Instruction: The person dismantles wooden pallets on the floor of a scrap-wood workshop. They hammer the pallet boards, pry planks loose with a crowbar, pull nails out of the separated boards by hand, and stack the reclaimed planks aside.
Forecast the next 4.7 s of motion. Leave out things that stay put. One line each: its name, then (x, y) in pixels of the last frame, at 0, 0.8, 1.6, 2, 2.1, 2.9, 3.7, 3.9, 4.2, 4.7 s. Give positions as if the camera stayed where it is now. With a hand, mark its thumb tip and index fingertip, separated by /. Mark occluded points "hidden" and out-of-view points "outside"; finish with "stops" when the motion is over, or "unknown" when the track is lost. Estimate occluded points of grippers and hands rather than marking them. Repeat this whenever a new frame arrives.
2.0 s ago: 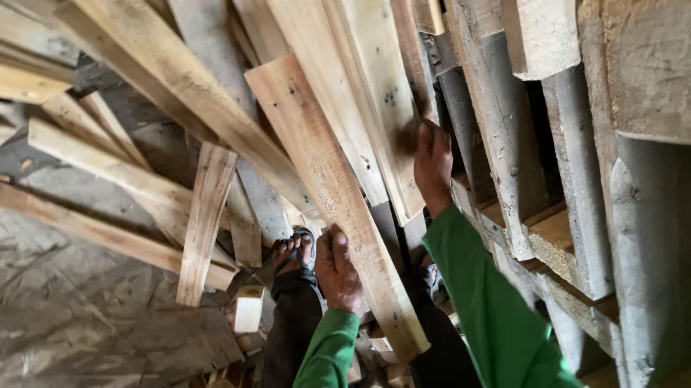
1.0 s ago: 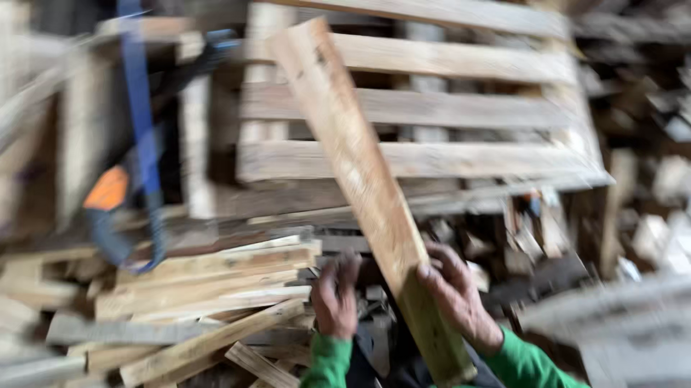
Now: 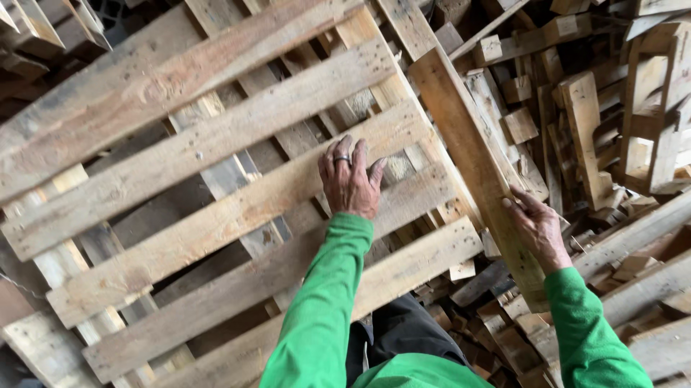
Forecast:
short light-brown wooden plank: (478, 178) (454, 168) (445, 170) (421, 148) (414, 152) (413, 152) hidden hidden hidden hidden
slatted wooden pallet: (238, 210) (244, 205) (251, 200) (260, 176) (257, 174) (250, 163) (258, 162) (258, 162) (257, 187) (260, 184)
left hand: (383, 163)/(360, 141) (389, 114)/(361, 128) (377, 120)/(374, 129) (370, 111)/(373, 121) (367, 109)/(372, 115) (367, 115)/(371, 123) (370, 123)/(349, 131) (346, 28)/outside (344, 43)/(307, 9) (346, 34)/outside
right hand: (506, 203)/(510, 187) (485, 200)/(486, 190) (484, 208)/(483, 194) (458, 153)/(451, 145) (437, 163)/(433, 156) (425, 170)/(425, 163) (432, 147)/(426, 146) (408, 104)/(400, 107) (392, 88)/(384, 92) (382, 71)/(374, 76)

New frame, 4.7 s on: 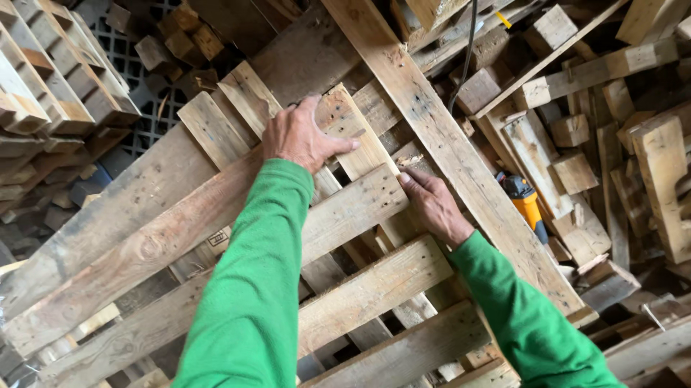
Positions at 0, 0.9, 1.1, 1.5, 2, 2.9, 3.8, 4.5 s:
short light-brown wooden plank: hidden (402, 184) (418, 213) (416, 213) (422, 222) (424, 216) (426, 212) (422, 217)
slatted wooden pallet: (270, 339) (272, 306) (280, 301) (282, 301) (282, 297) (284, 289) (284, 275) (283, 266)
left hand: (356, 143)/(313, 95) (360, 152)/(317, 99) (359, 154)/(315, 101) (357, 149)/(313, 104) (361, 145)/(318, 96) (361, 141)/(320, 93) (357, 144)/(320, 92) (358, 134)/(342, 77)
right hand: (402, 178)/(394, 172) (406, 187)/(396, 195) (407, 180)/(399, 202) (377, 147)/(364, 162) (381, 151)/(370, 165) (381, 140)/(367, 165) (380, 142)/(378, 171) (382, 131)/(373, 151)

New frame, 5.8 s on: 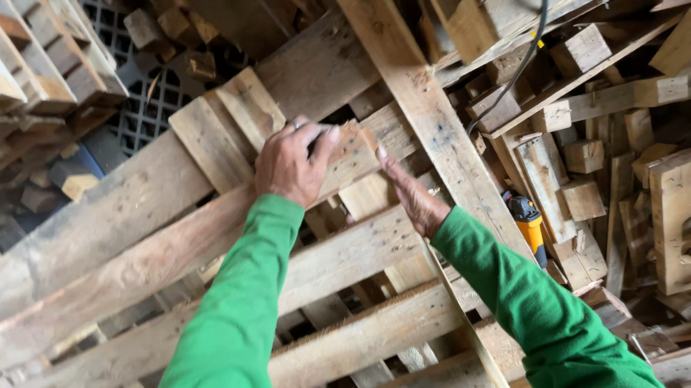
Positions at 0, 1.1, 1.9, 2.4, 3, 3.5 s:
slatted wooden pallet: (275, 364) (191, 348) stops
left hand: (336, 132)/(327, 135) outside outside outside outside outside
right hand: (388, 158)/(383, 159) outside outside outside outside outside

